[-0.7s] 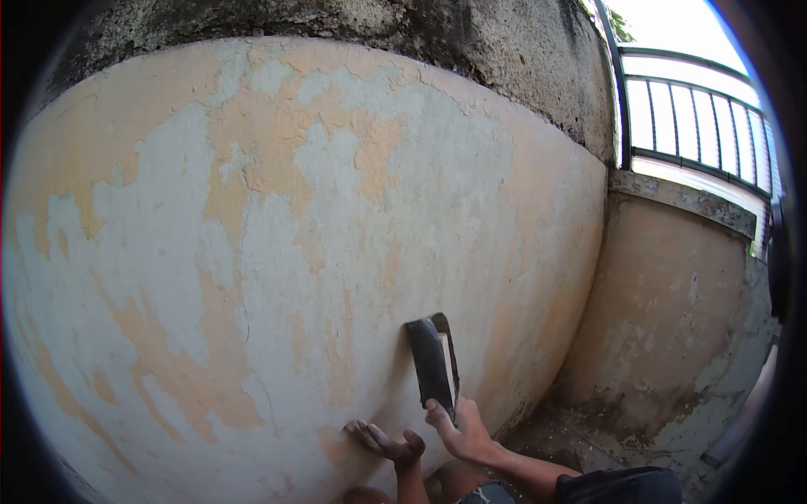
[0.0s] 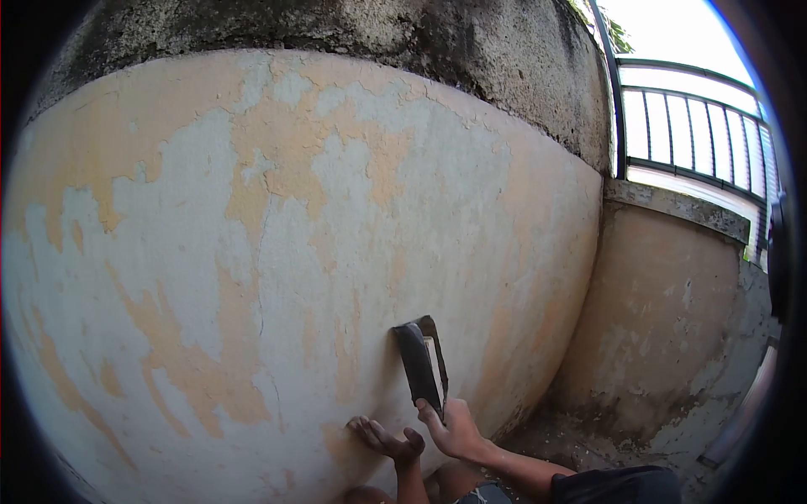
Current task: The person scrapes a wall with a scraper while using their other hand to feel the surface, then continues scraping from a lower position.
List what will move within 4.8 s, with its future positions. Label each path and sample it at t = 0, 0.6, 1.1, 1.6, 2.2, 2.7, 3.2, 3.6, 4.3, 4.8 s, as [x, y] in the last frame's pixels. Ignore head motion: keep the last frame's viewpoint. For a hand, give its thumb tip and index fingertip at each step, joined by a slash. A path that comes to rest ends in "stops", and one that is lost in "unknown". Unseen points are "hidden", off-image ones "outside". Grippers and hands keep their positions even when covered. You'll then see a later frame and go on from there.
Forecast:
dark folded sandpaper scraper: [421, 365] [410, 366] [434, 479] [419, 489] [438, 484] [446, 487] [442, 473] [457, 463] [467, 379] [470, 341]
left hand: [406, 429]/[368, 421] [405, 432]/[369, 423] [428, 480]/[408, 459] [423, 478]/[410, 475] [436, 482]/[433, 470] [453, 475]/[458, 475] [447, 449]/[455, 449] [476, 444]/[482, 444] [493, 200]/[528, 184] [485, 201]/[524, 186]
right hand: [420, 394]/[424, 400] [413, 410]/[421, 408] [447, 503]/[447, 494] outside/[438, 493] [466, 502]/[447, 500] outside outside/[457, 484] [466, 496]/[456, 460] [467, 399]/[476, 380] [470, 375]/[479, 356]

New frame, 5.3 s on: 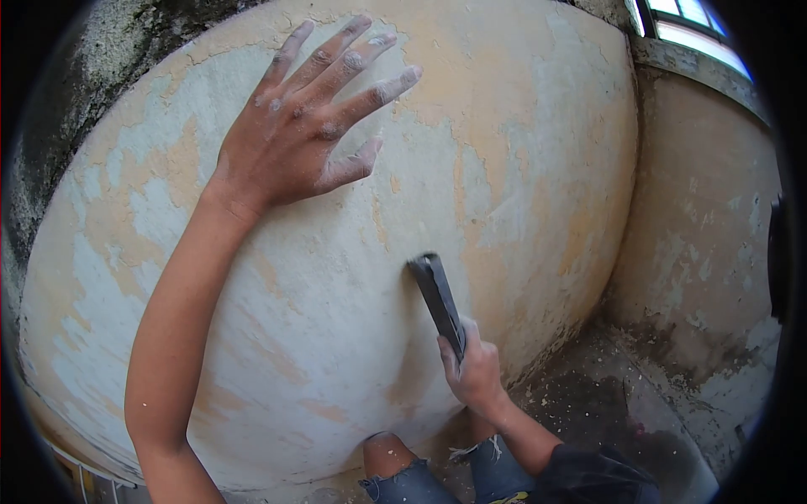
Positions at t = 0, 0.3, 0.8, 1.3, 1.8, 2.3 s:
dark folded sandpaper scraper: [440, 306] [435, 293] [433, 327] [417, 330] [386, 292] [390, 333]
right hand: [440, 349]/[452, 323] [437, 346]/[452, 317] [428, 353]/[442, 327] [414, 360]/[426, 334] [393, 348]/[405, 315] [389, 368]/[402, 337]

